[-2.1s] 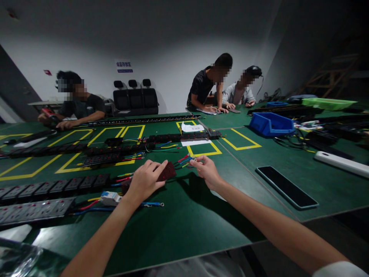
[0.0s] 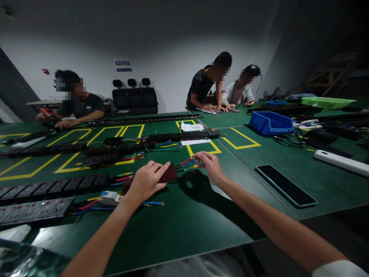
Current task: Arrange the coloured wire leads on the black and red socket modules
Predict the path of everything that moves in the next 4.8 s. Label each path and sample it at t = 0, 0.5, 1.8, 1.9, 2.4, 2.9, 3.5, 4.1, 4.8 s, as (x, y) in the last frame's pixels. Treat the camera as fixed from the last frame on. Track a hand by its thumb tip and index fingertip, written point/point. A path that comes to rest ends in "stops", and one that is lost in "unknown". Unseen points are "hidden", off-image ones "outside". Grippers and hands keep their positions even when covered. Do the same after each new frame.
right hand: (197, 154)/(194, 157) (196, 154)/(195, 156) (193, 153)/(196, 161) (192, 154)/(196, 161) (195, 152)/(194, 159) (194, 151)/(192, 159) (192, 156)/(192, 161) (189, 160)/(193, 163) (189, 159)/(193, 163)

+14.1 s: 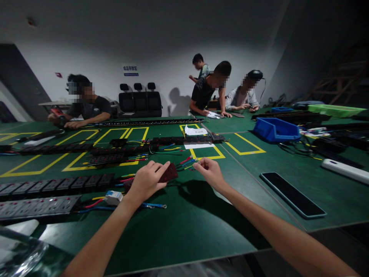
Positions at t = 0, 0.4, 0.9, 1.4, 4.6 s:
red socket module with coloured wire leads: (165, 176) (165, 176) (165, 176) (155, 166) (97, 171)
left hand: (165, 182)/(169, 162) (164, 182)/(169, 162) (166, 181)/(169, 162) (165, 174)/(173, 155) (114, 161)/(119, 150)
right hand: (194, 164)/(199, 169) (197, 160)/(197, 166) (199, 156)/(197, 163) (209, 152)/(205, 160) (197, 163)/(198, 168)

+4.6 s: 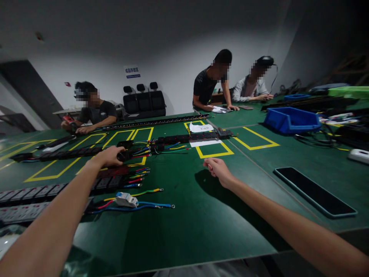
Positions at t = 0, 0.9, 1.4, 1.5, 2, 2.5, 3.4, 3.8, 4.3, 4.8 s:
black socket module with coloured wire leads: (117, 157) (161, 175) stops
left hand: (123, 163)/(126, 152) (171, 181)/(175, 165) (176, 181)/(176, 165) stops
right hand: (205, 160)/(205, 166) (206, 160)/(205, 166) (202, 169)/(200, 168) stops

